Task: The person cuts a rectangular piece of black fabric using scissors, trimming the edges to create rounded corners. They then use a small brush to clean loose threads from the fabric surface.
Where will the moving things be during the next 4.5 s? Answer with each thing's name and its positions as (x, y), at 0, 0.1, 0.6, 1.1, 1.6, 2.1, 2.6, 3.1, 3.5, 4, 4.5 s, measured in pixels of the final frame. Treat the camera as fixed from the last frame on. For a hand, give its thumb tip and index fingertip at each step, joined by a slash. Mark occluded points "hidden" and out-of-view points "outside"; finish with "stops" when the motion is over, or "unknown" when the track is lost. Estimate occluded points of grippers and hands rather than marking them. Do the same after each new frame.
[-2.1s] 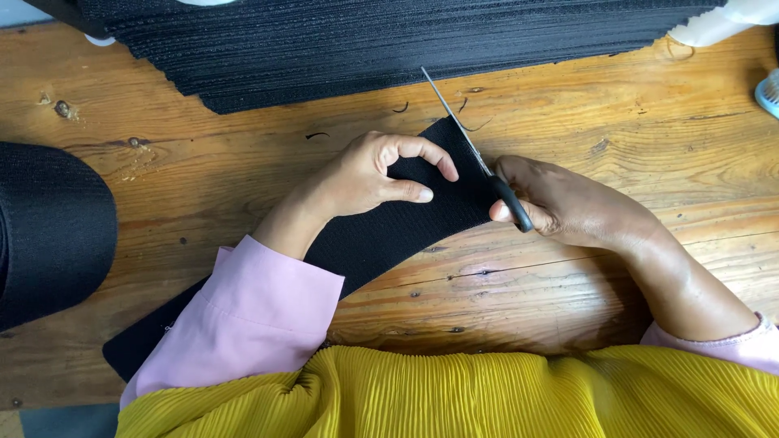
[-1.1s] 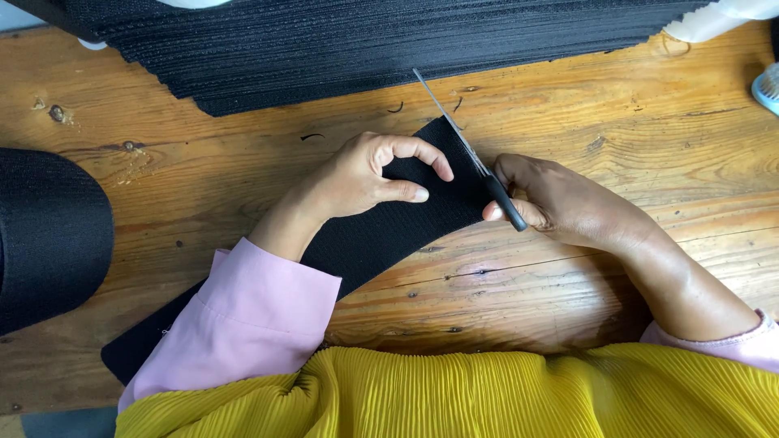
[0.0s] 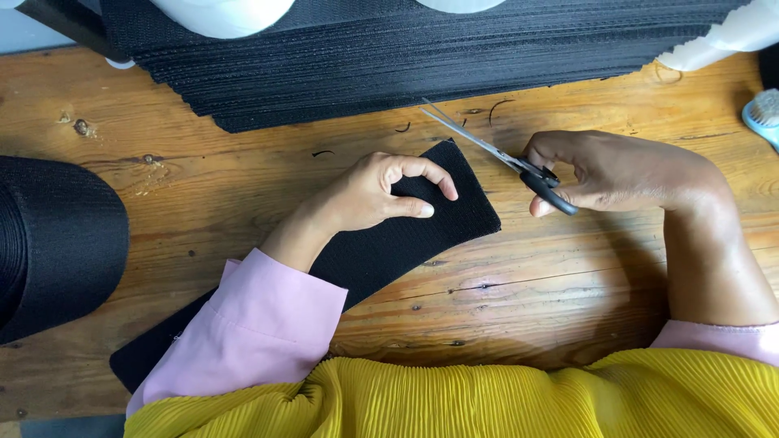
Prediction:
black-handled scissors: (509, 159) (502, 159) (489, 159) (488, 159) (488, 162) (487, 162) (486, 160) stops
right hand: (535, 216)/(549, 194) (533, 216)/(549, 193) (522, 221)/(535, 190) (521, 222)/(535, 190) (515, 223)/(535, 190) (511, 225)/(533, 189) (511, 224)/(530, 188) (509, 223)/(523, 178) (511, 222)/(528, 179) (510, 222)/(530, 177) (517, 217)/(539, 172)

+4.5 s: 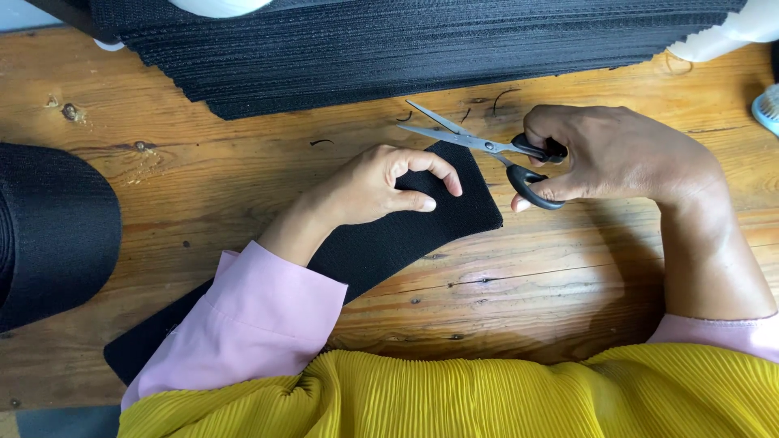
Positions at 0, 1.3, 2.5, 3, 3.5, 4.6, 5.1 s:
black-handled scissors: (491, 146) (494, 148) (557, 140) (533, 145) (538, 180) (534, 175) (528, 173)
left hand: (430, 205)/(456, 192) (431, 209)/(456, 197) (436, 208)/(454, 185) (432, 207)/(453, 182) (433, 207)/(452, 176) (439, 206)/(463, 180) (437, 200)/(459, 176)
right hand: (521, 210)/(544, 163) (522, 205)/(559, 182) (572, 182)/(576, 174) (528, 193)/(533, 191) (509, 227)/(518, 214) (498, 211)/(510, 203) (493, 209)/(508, 201)

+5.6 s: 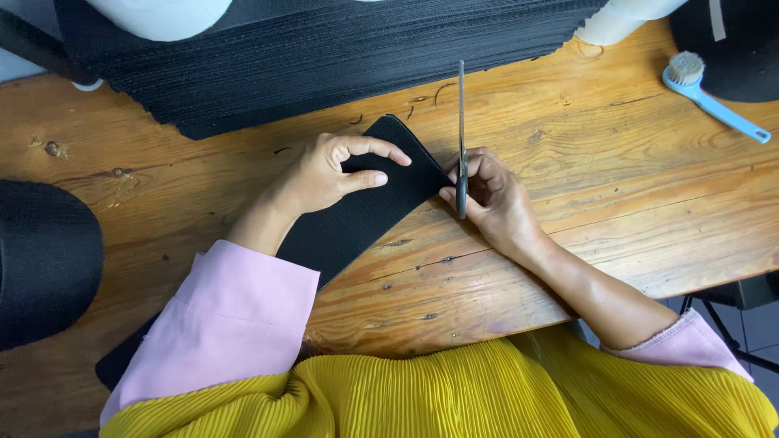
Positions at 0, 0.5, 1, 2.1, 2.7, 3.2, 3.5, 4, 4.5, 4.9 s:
black-handled scissors: (463, 157) (457, 155) (452, 159) (465, 152) (450, 157) (453, 157) (446, 159) (444, 161) (445, 158) (451, 156)

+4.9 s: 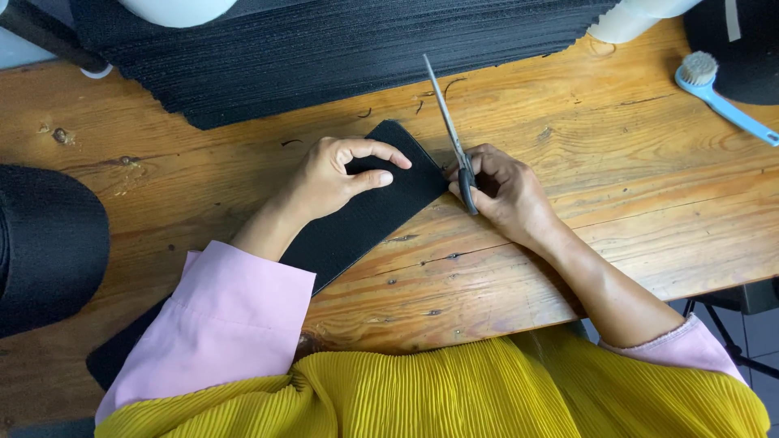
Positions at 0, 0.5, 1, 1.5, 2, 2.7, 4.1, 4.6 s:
black-handled scissors: (459, 152) (464, 171) (439, 185) (425, 178) stops
rectangular black fabric piece: (298, 247) (276, 236) (264, 235) (263, 235) (265, 236) (268, 235) (274, 236) (274, 236)
left hand: (392, 178)/(405, 164) (360, 152)/(368, 132) (344, 143)/(348, 121) (344, 143)/(346, 119) (347, 145)/(349, 121) (349, 145)/(351, 122) (357, 149)/(360, 126) (358, 149)/(360, 128)
right hand: (446, 188)/(458, 184) (446, 206)/(457, 201) (424, 239)/(436, 212) (406, 230)/(421, 204) (402, 221)/(423, 197) (401, 220)/(422, 199) (405, 231)/(422, 204) (404, 231)/(419, 204)

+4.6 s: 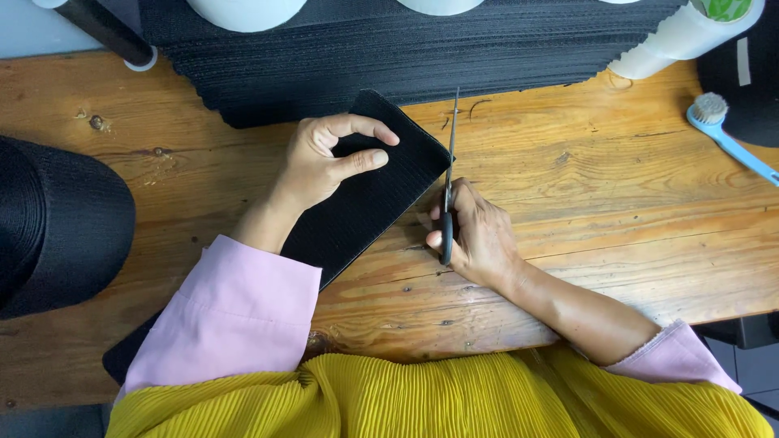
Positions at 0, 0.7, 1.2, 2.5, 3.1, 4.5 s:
black-handled scissors: (448, 187) (448, 187) (450, 187) (462, 184) (505, 181) (482, 189)
rectangular black fabric piece: (303, 234) (302, 234) (303, 234) (307, 238) (311, 235) (325, 237)
left hand: (390, 157)/(394, 137) (390, 157)/(393, 137) (391, 159)/(393, 140) (396, 166)/(403, 153) (399, 166)/(405, 155) (415, 179)/(424, 168)
right hand: (426, 239)/(439, 214) (425, 239)/(440, 216) (428, 239)/(442, 213) (449, 223)/(469, 208) (512, 232)/(525, 211) (494, 240)/(517, 213)

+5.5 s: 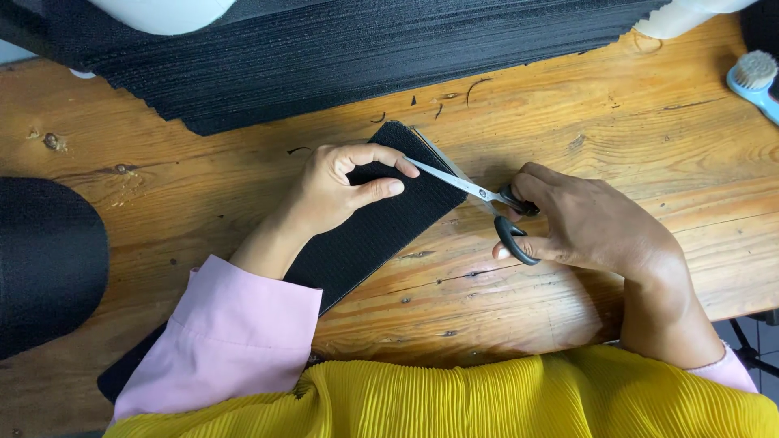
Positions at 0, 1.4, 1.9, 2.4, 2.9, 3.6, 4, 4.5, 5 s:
black-handled scissors: (483, 193) (479, 192) (478, 190) (480, 191) (474, 190) (472, 180) (517, 134) (551, 135) (503, 188)
right hand: (496, 257)/(523, 216) (487, 258)/(524, 220) (485, 253)/(521, 219) (486, 258)/(523, 215) (482, 253)/(520, 216) (488, 229)/(510, 212) (541, 175)/(557, 143) (570, 175)/(594, 142) (521, 248)/(542, 210)

